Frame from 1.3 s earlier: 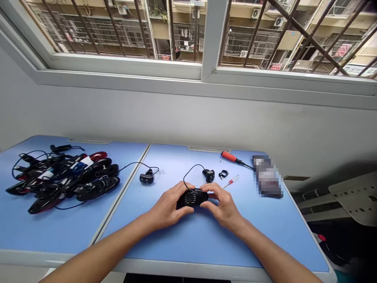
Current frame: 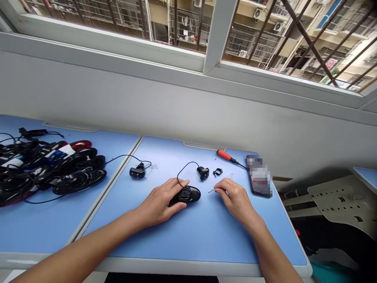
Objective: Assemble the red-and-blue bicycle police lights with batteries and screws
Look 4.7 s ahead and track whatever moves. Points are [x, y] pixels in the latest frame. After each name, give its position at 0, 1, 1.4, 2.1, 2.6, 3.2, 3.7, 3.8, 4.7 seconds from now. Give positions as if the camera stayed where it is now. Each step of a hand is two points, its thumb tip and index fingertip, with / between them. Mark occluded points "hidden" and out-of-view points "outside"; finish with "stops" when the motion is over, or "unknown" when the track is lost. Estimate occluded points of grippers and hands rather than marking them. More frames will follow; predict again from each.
black ring clamp: [217, 171] [217, 171] [217, 171] [219, 173] [230, 163] [215, 173] hidden hidden hidden
left hand: [183, 202]/[191, 182] [185, 206]/[197, 187] [186, 205]/[197, 187] [185, 204]/[195, 184] [185, 205]/[195, 185] [185, 205]/[194, 184] [189, 206]/[194, 181] [189, 207]/[194, 181] [183, 206]/[193, 187]
right hand: [218, 188]/[215, 192] [204, 197]/[205, 200] [204, 197]/[204, 199] [223, 176]/[218, 171] [231, 166]/[226, 162] [219, 178]/[216, 178] [206, 171]/[203, 166] [205, 171]/[203, 168] [207, 176]/[214, 175]

